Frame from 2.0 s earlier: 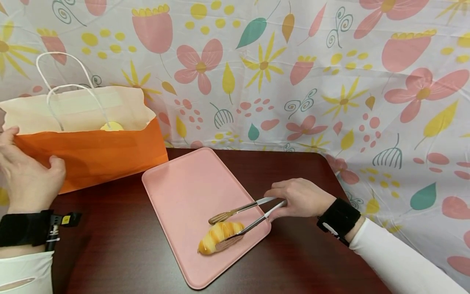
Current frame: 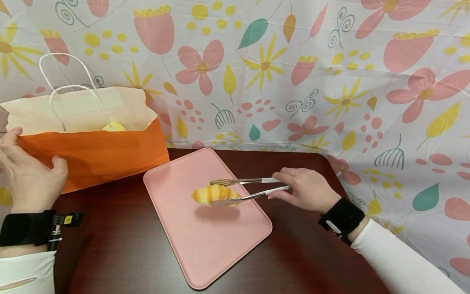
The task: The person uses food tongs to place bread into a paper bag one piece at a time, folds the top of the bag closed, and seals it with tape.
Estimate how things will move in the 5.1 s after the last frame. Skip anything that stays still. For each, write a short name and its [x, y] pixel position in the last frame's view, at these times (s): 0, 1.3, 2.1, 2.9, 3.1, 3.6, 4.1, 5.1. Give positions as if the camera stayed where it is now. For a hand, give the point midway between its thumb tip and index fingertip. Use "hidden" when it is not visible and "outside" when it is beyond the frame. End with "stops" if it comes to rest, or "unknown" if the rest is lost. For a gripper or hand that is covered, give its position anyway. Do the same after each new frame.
metal food tongs: [261, 188] [237, 124] [189, 96] [137, 108] [129, 113] [133, 121] [134, 123] [136, 125]
striped croissant bread: [216, 196] [190, 120] [141, 91] [94, 109] [88, 115] [93, 126] [94, 129] hidden
right hand: [279, 189] [264, 132] [216, 104] [168, 112] [156, 111] [156, 126] [156, 129] [157, 133]

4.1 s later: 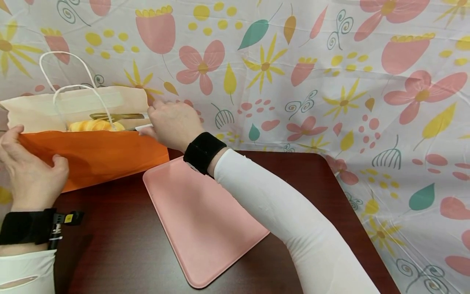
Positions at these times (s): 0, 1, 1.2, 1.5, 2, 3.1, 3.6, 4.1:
metal food tongs: [135, 122] [138, 124] [137, 124] [136, 123] [160, 115] [278, 167] [289, 174] [296, 179]
right hand: [157, 128] [158, 132] [158, 132] [158, 131] [187, 119] [299, 177] [306, 188] [312, 191]

